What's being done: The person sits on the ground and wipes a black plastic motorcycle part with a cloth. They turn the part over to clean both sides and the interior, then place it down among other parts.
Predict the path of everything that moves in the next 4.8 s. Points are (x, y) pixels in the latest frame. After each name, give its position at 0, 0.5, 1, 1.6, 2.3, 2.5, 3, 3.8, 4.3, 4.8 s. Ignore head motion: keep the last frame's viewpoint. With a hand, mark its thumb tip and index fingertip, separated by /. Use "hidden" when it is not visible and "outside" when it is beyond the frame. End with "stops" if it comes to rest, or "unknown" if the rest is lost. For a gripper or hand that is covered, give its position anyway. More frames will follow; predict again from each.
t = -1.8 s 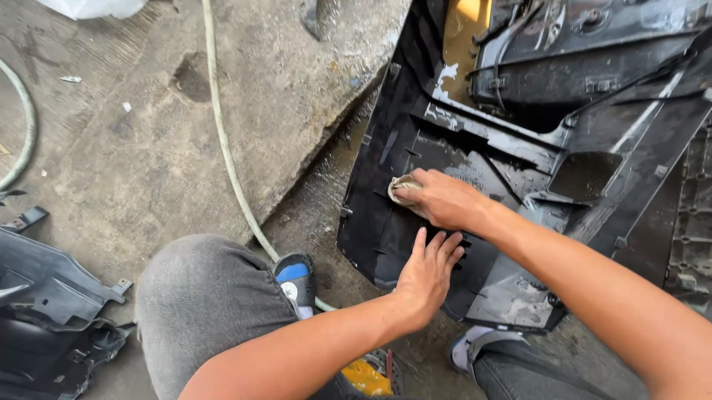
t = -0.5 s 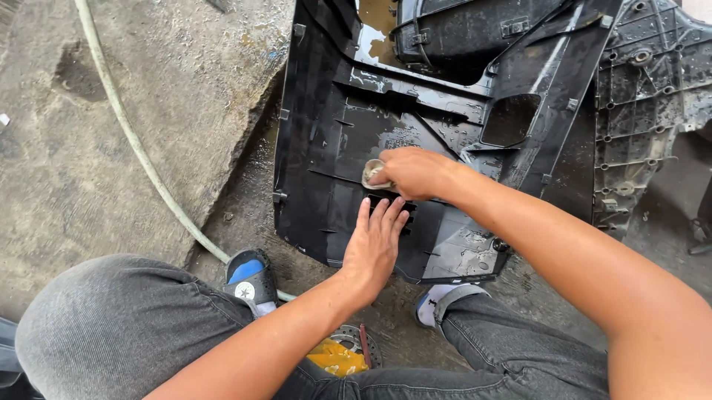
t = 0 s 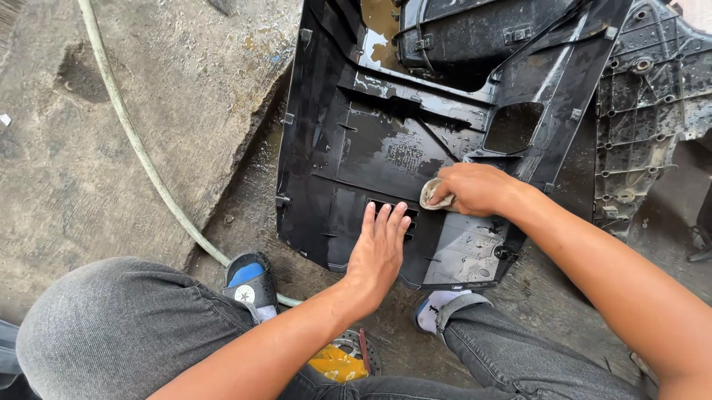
small beige cloth: (434, 194) (426, 169) (418, 173) (401, 172) (354, 124) (368, 123) (401, 151) (361, 135) (381, 170) (367, 129)
left hand: (391, 248)/(404, 219) (396, 226)/(405, 219) (397, 227)/(408, 218) (399, 223)/(408, 213) stops
right hand: (457, 200)/(435, 204) (446, 176)/(425, 176) (441, 183)/(412, 177) (420, 188)/(397, 178) (366, 136)/(360, 131) (380, 137)/(375, 133) (416, 164)/(401, 156) (386, 150)/(357, 144) (401, 172)/(389, 180) (384, 144)/(375, 137)

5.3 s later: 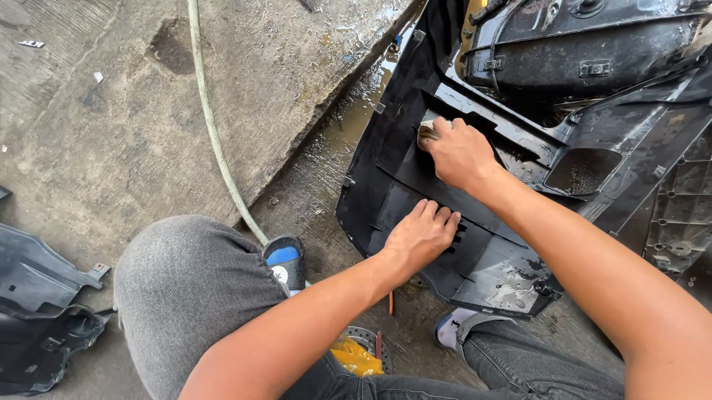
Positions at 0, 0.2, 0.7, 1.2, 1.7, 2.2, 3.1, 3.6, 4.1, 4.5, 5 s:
small beige cloth: (427, 133) (424, 135) (432, 124) (434, 126) (463, 171) (497, 195) (492, 157) (492, 217) (501, 213) (505, 144) (530, 173)
right hand: (438, 152)/(431, 147) (432, 157)/(420, 143) (441, 150)/(432, 139) (445, 159)/(432, 144) (495, 186)/(462, 190) (526, 210)/(490, 201) (505, 187)/(481, 164) (501, 236)/(486, 226) (505, 223)/(495, 215) (511, 173)/(500, 158) (542, 184)/(532, 186)

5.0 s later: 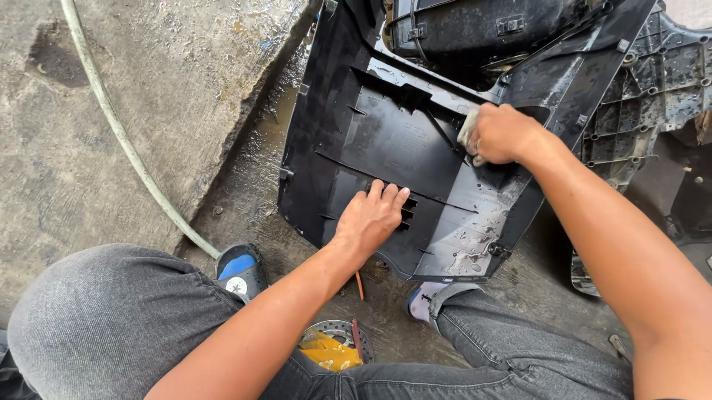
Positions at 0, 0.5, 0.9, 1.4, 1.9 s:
small beige cloth: (469, 133) (462, 131) (484, 136) (466, 114) (431, 90)
right hand: (481, 142)/(473, 146) (474, 149)/(473, 147) (483, 137)/(483, 136) (462, 137)/(451, 126) (433, 111)/(428, 69)

